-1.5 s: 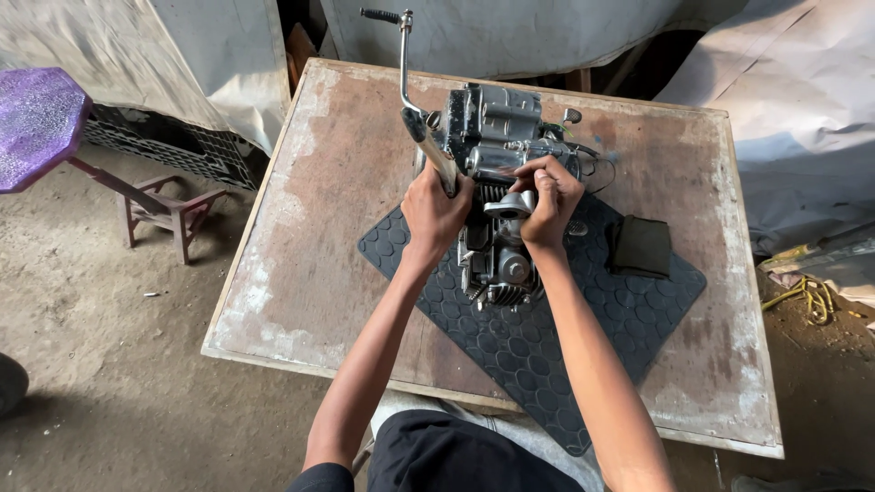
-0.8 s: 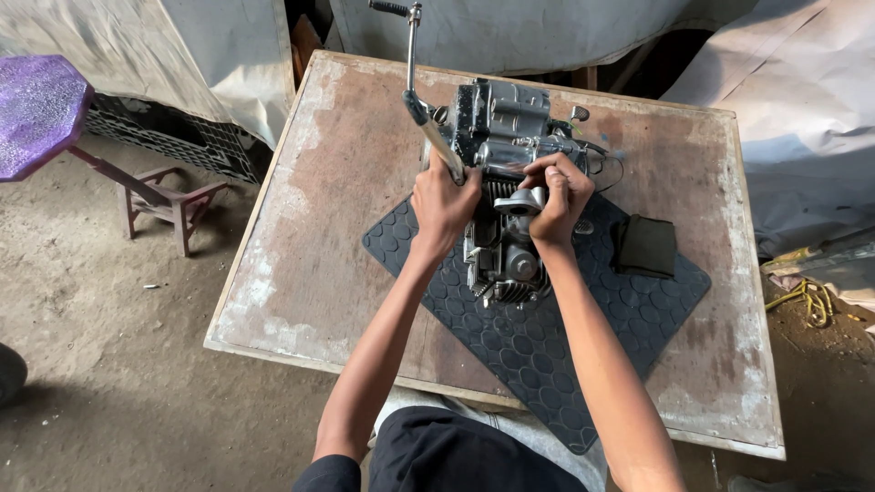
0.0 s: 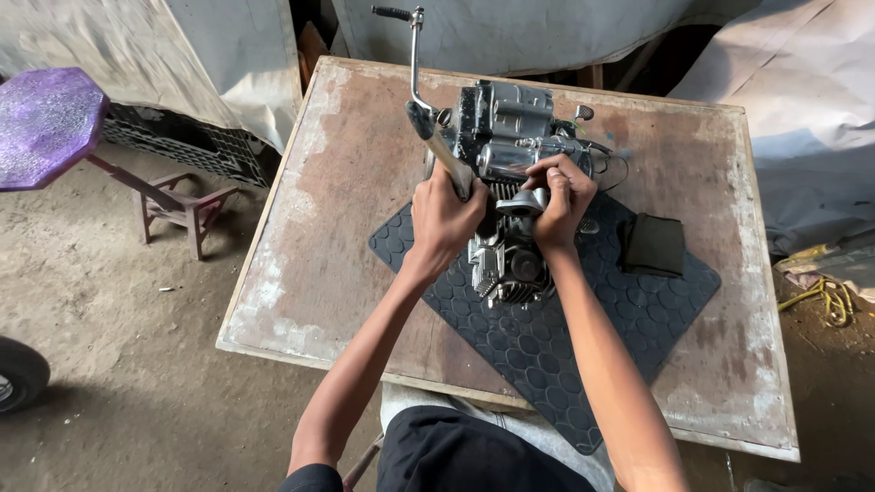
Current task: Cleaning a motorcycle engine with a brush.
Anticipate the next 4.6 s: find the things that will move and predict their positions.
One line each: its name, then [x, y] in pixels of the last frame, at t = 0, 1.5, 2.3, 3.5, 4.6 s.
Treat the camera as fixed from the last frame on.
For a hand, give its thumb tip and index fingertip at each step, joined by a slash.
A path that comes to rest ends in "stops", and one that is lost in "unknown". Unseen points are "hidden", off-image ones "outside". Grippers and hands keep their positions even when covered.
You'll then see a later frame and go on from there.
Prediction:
wooden-handled paintbrush: [451, 163] [426, 204] [424, 244] [412, 248] [411, 264]
left hand: [481, 184]/[458, 179] [448, 213]/[435, 198] [450, 243]/[447, 228] [443, 245]/[436, 241] [441, 260]/[434, 252]

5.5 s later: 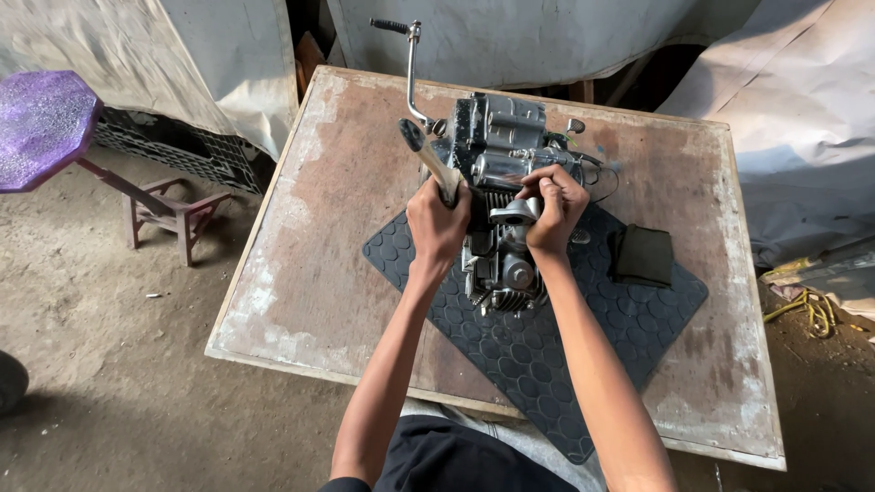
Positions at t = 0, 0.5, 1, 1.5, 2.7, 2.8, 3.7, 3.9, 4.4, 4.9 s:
wooden-handled paintbrush: [442, 172] [434, 193] [432, 164] [427, 196] [420, 209] [420, 210] [422, 210] [422, 208] [427, 188] [426, 192]
left hand: [467, 184]/[450, 199] [469, 211]/[445, 208] [461, 174]/[428, 157] [460, 204]/[435, 197] [445, 209]/[406, 193] [444, 206]/[405, 194] [447, 208]/[403, 194] [453, 206]/[408, 194] [459, 191]/[416, 181] [460, 190]/[416, 181]

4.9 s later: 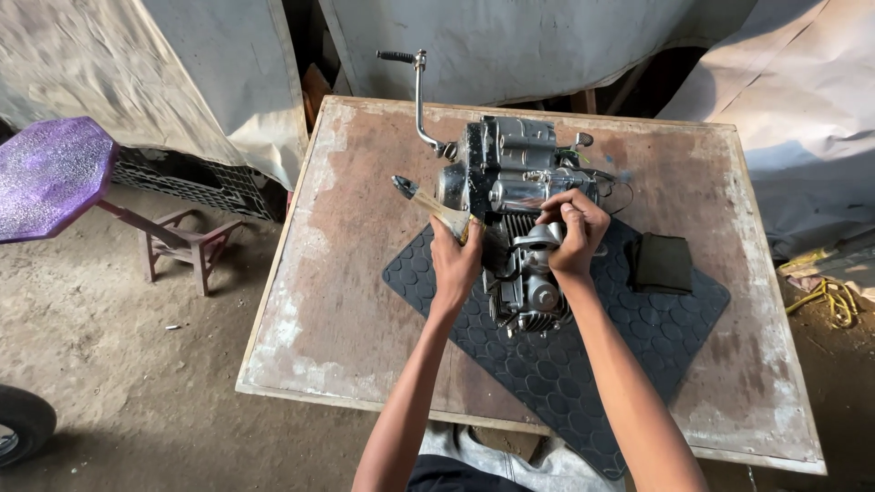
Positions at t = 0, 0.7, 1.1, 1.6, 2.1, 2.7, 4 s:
wooden-handled paintbrush: [450, 217] [448, 218] [454, 205] [455, 220] [444, 226] [444, 221] [482, 201]
left hand: [484, 215]/[438, 207] [480, 217]/[435, 208] [484, 208]/[446, 197] [483, 225]/[442, 207] [475, 226]/[433, 216] [475, 220]/[435, 209] [520, 221]/[506, 200]
right hand: [562, 205]/[539, 212] [563, 206]/[540, 210] [561, 208]/[538, 213] [560, 206]/[538, 213] [558, 208]/[537, 215] [552, 211]/[532, 218] [555, 222]/[533, 222]

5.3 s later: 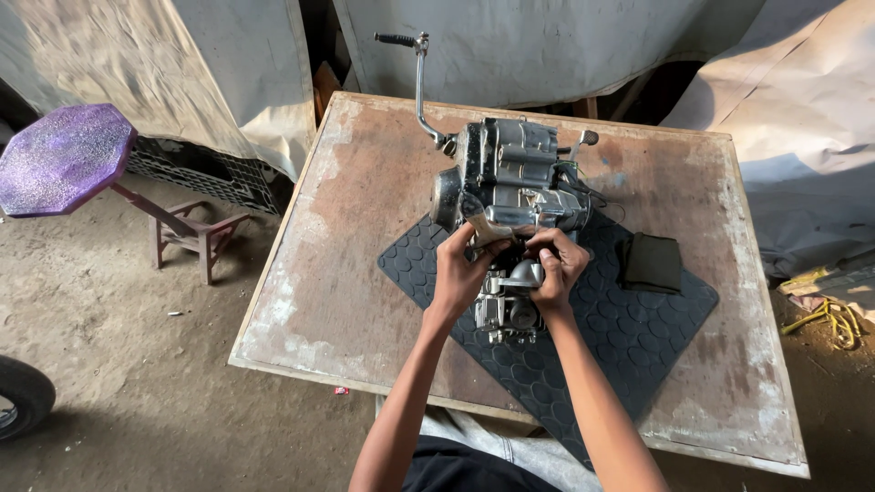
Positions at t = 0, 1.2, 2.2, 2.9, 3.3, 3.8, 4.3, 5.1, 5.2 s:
wooden-handled paintbrush: [484, 227] [636, 250] [612, 316] [631, 298] [608, 312] [557, 303] [504, 277] [500, 248] [505, 248]
motorcycle engine with kick-start lever: [514, 212] [525, 209] [520, 210] [521, 210] [517, 204] [525, 197] [521, 208] stops
left hand: [511, 245]/[500, 230] [555, 251]/[552, 248] [531, 250]/[542, 247] [527, 260]/[557, 265] [526, 259]/[551, 264] [485, 167]/[484, 149] [458, 167]/[460, 168] [454, 161]/[454, 168] [452, 161]/[454, 169]
right hand: [544, 249]/[524, 246] [631, 239]/[631, 241] [576, 309]/[575, 293] [592, 299]/[585, 282] [578, 315]/[568, 298] [533, 276]/[546, 253] [488, 247]/[494, 227] [489, 222]/[494, 197] [492, 221]/[497, 197]

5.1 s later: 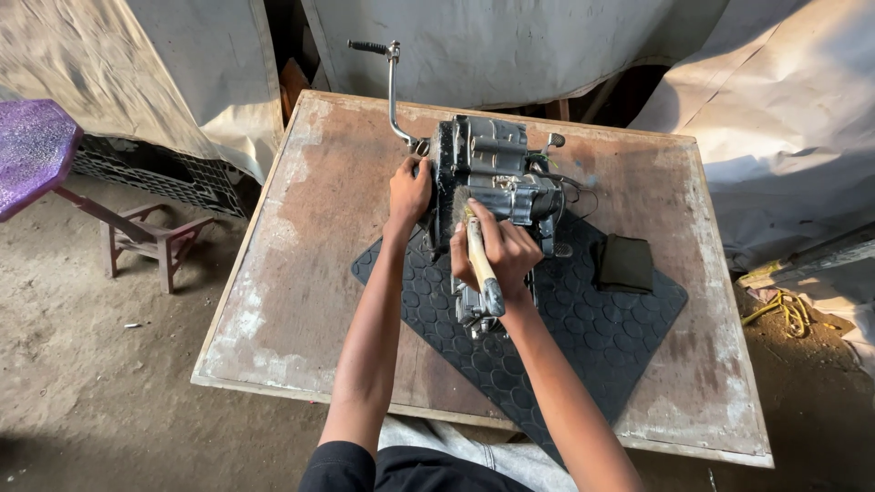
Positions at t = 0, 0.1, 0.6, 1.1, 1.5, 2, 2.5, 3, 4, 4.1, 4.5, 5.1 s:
wooden-handled paintbrush: [476, 250] [480, 251] [525, 245] [559, 252] [600, 235] [637, 243] [644, 231] [563, 138] [561, 180] [567, 163] [554, 184] [563, 170]
motorcycle engine with kick-start lever: [492, 205] [494, 203] [495, 195] [497, 200] [496, 202] [507, 206] [513, 203] [512, 213] stops
black textured rubber mat: [522, 320] [522, 320] [530, 309] [539, 292] [546, 282] [560, 262] [553, 259] stops
folded dark olive cloth: [623, 264] [623, 264] [621, 253] [627, 234] [617, 189] [607, 176] [604, 158] stops
left hand: [427, 157]/[428, 164] [426, 157]/[428, 165] [424, 168]/[425, 177] [433, 182]/[427, 191] [441, 206]/[427, 213] [467, 222]/[442, 231] [472, 209]/[448, 198] [481, 188]/[441, 164] [455, 182]/[445, 157] stops
right hand: [464, 223]/[469, 197] [467, 223]/[472, 198] [494, 216]/[499, 193] [524, 232]/[529, 204] [562, 220]/[562, 201] [607, 229]/[605, 218] [612, 221]/[605, 212] [552, 134]/[551, 123] [553, 149]/[566, 154] [576, 138]/[608, 89] [563, 142]/[551, 167] [560, 176]/[562, 156]

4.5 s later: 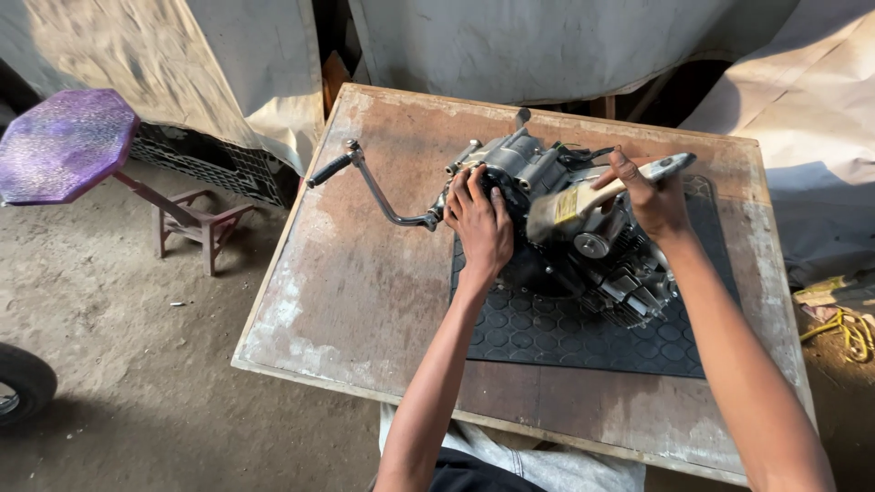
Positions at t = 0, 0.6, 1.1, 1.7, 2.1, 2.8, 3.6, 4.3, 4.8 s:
wooden-handled paintbrush: [602, 194] [612, 180] [615, 179] [597, 208] [613, 195] [614, 214] [622, 201] [619, 195] [615, 200]
right hand: [613, 151]/[598, 176] [608, 186]/[611, 165] [612, 190]/[613, 168] [601, 223]/[592, 201] [605, 201]/[605, 184] [609, 221]/[602, 201] [608, 204]/[607, 183] [618, 190]/[614, 181] [611, 182]/[619, 197]

